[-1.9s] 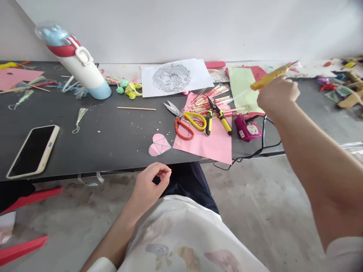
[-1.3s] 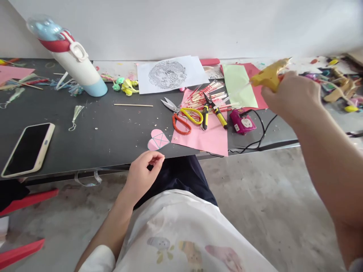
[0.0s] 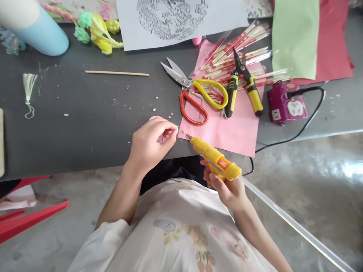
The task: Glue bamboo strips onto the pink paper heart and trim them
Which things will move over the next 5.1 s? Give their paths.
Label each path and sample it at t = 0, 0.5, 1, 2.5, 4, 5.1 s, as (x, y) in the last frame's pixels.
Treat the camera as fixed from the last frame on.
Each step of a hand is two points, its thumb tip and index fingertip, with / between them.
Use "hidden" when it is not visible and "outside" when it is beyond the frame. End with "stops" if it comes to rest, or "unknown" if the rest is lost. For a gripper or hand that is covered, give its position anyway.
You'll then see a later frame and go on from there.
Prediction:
yellow hot glue gun: (216, 159) (210, 160) (208, 160) (216, 166) (223, 167) (217, 166)
tiny bamboo piece: (178, 128) (179, 137) (178, 141) (182, 138) (184, 137) (184, 133)
left hand: (173, 131)/(176, 132) (174, 139)/(177, 139) (174, 143)/(178, 143) (179, 141)/(179, 142) (179, 143)/(184, 137) (180, 142)/(187, 134)
right hand: (209, 174)/(203, 176) (205, 173)/(203, 175) (202, 173)/(199, 172) (206, 178)/(205, 176) (215, 176)/(216, 177) (211, 177)/(211, 174)

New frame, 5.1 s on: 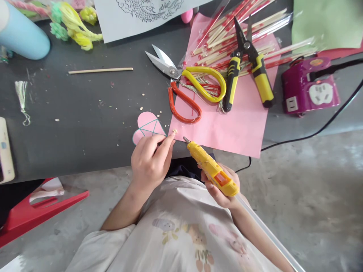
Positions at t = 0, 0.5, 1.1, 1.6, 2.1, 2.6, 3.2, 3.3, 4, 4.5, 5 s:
yellow hot glue gun: (213, 169) (212, 169) (222, 166) (221, 134) stops
left hand: (170, 144)/(176, 135) (172, 139)/(173, 136) (174, 136)/(173, 136) (172, 140)/(174, 137) (174, 141)/(177, 136) (174, 137)/(173, 137) (174, 139)/(174, 138) (174, 140)/(174, 138) (174, 139)/(177, 135) (171, 145)/(178, 137) (171, 144)/(178, 136)
right hand: (205, 181)/(204, 179) (206, 181)/(204, 178) (210, 180)/(206, 171) (206, 152)/(202, 150) (205, 151)/(200, 145) (205, 150)/(200, 143) (204, 151)/(199, 142) (204, 151)/(199, 142) (204, 150)/(201, 149) (204, 151)/(200, 147) (205, 151)/(203, 151)

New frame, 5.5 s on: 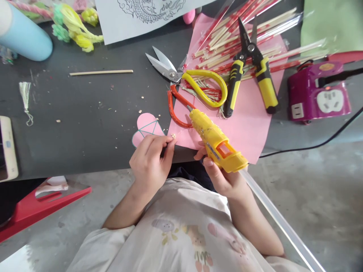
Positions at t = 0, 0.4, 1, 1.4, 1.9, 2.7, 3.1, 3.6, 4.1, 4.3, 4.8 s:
left hand: (172, 141)/(171, 142) (171, 141)/(171, 140) (168, 151)/(176, 143) stops

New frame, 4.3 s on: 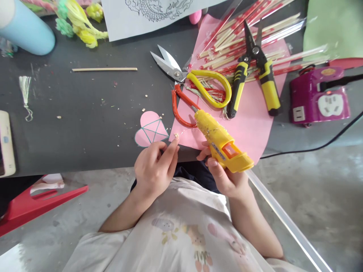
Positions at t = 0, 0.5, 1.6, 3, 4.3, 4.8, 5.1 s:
yellow hot glue gun: (223, 141) (223, 142) (222, 141) (221, 141) (219, 142) (230, 146) (236, 149)
left hand: (174, 150)/(179, 139) (172, 151)/(178, 141) (173, 150)/(177, 141) (172, 152)/(178, 140) (173, 154)/(179, 143) (167, 156)/(173, 147) (164, 155)/(170, 147)

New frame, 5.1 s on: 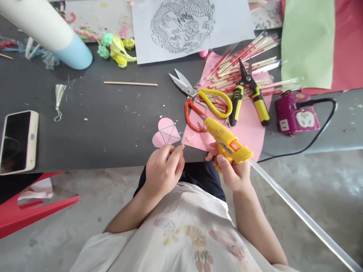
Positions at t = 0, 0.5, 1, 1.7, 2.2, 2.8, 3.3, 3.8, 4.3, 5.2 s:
yellow hot glue gun: (240, 145) (251, 147) (305, 106) (313, 70) (318, 75) (328, 84) stops
scissors with red and yellow handles: (200, 100) (200, 100) (200, 100) (200, 100) (200, 100) (193, 99) (204, 101) (218, 103) (222, 177) (210, 187)
long bamboo stick: (130, 83) (130, 83) (130, 83) (130, 83) (137, 86) (149, 127) (149, 146) (140, 148) (160, 150) (181, 158)
left hand: (178, 154)/(184, 147) (168, 154)/(174, 147) (142, 127)/(144, 126) (138, 83)/(142, 85) (145, 88)/(146, 87) (162, 128)/(165, 128) (151, 163)/(152, 158) (153, 153)/(159, 148) (181, 149)/(183, 143) (190, 171)/(195, 165)

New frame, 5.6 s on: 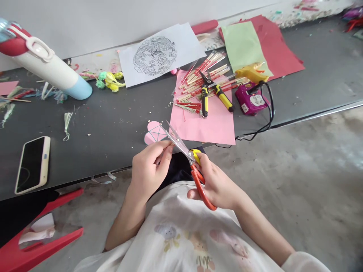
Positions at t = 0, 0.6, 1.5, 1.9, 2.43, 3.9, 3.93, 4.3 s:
scissors with red and yellow handles: (193, 162) (192, 162) (188, 173) (188, 174) (190, 175) stops
long bamboo stick: (169, 146) (171, 144) (171, 153) (171, 155) (172, 156) stops
left hand: (170, 149)/(175, 147) (171, 148)/(175, 147) (167, 158)/(169, 167) (166, 158)/(167, 168) (168, 160)/(167, 172) (167, 161)/(173, 164) (167, 161)/(173, 164) (166, 163)/(172, 167)
right hand: (182, 197)/(191, 164) (182, 194)/(191, 166) (183, 181)/(189, 178) (181, 186)/(187, 176) (179, 181)/(191, 181) (180, 182)/(195, 182) (180, 181)/(195, 182) (182, 180)/(199, 181)

